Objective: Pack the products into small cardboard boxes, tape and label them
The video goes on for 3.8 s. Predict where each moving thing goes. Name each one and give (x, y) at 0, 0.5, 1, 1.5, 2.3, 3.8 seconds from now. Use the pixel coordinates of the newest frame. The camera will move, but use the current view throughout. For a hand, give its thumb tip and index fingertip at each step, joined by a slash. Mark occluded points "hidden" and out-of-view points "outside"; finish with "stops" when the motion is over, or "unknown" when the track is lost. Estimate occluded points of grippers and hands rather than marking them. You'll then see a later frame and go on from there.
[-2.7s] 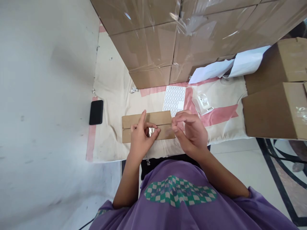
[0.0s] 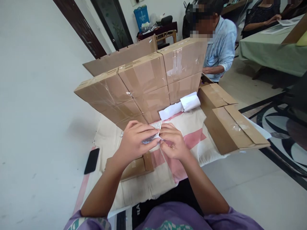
small cardboard box with green bottle: (133, 167) (133, 167) (133, 167) (133, 167) (126, 166) outside
white label sheet: (153, 133) (153, 134) (150, 150) (150, 144) (158, 143) (158, 143)
left hand: (158, 138)/(159, 133) (153, 139)/(154, 138) (151, 145)/(150, 145) (122, 143)/(125, 146) (140, 159)/(139, 158) (150, 163)/(149, 157)
right hand: (160, 140)/(161, 146) (158, 145)/(158, 149) (156, 153)/(157, 156) (162, 138)/(162, 143) (152, 156)/(150, 158) unknown

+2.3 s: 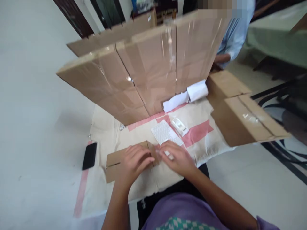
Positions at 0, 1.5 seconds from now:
small cardboard box with green bottle: (130, 161) outside
left hand: (149, 155)/(147, 154) (154, 156)/(153, 150)

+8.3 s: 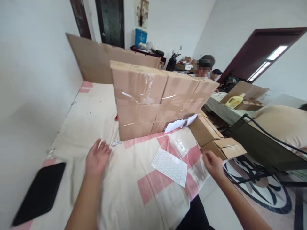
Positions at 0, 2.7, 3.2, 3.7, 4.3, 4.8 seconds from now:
small cardboard box for snack packet: hidden hidden (87, 131) (91, 206) (95, 229) (146, 203)
red snack packet: (116, 118) (116, 118) (116, 118) (116, 118) (124, 162) (153, 180)
right hand: (203, 158)/(203, 159) (105, 132)/(109, 126) (102, 141)/(105, 131) (131, 176)/(119, 168) (126, 164)/(121, 165) (157, 179)/(151, 168)

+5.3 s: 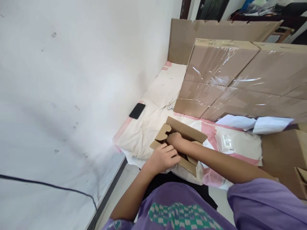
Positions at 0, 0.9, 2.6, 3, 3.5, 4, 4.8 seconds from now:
small cardboard box for snack packet: (178, 146) (180, 140) (186, 130) (186, 130) (186, 130) (188, 130) (185, 126)
strip of clear tape: hidden hidden (237, 151) (249, 155) (239, 153) (202, 128) (193, 122)
left hand: (176, 155)/(174, 158) (164, 135)/(157, 123) (223, 153)/(230, 134) (224, 152)/(233, 139) (237, 153)/(229, 150) (197, 125)/(190, 119) (183, 119)/(181, 117)
right hand: (162, 141)/(162, 140) (196, 157)/(198, 143) (233, 151)/(236, 157) (248, 158)/(245, 164) (233, 153)/(230, 159) (197, 133)/(196, 122) (194, 131)/(191, 124)

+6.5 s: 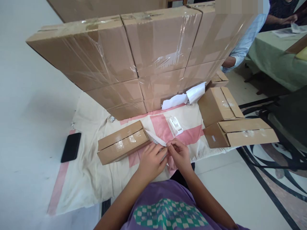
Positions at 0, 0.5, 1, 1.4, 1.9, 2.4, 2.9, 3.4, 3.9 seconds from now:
white label sheet: (157, 141) (162, 141) (160, 145) (166, 152) (164, 155) (170, 160) (157, 164) (155, 180) (162, 140)
small white label sticker: hidden hidden hidden hidden hidden hidden hidden (153, 162) (139, 161)
left hand: (167, 155)/(168, 151) (166, 150)/(169, 145) (165, 153)/(167, 150) (163, 155)/(166, 154) (163, 155)/(165, 154) (165, 158)/(164, 155) (155, 161)/(157, 162) (150, 165)/(154, 167) (135, 160)/(136, 164)
right hand: (168, 144)/(167, 147) (171, 143)/(169, 142) (169, 152)/(166, 154) (169, 153)/(167, 156) (169, 153)/(169, 146) (168, 155)/(170, 147) (158, 160)/(156, 156) (159, 169)/(156, 163) (156, 133)/(153, 122)

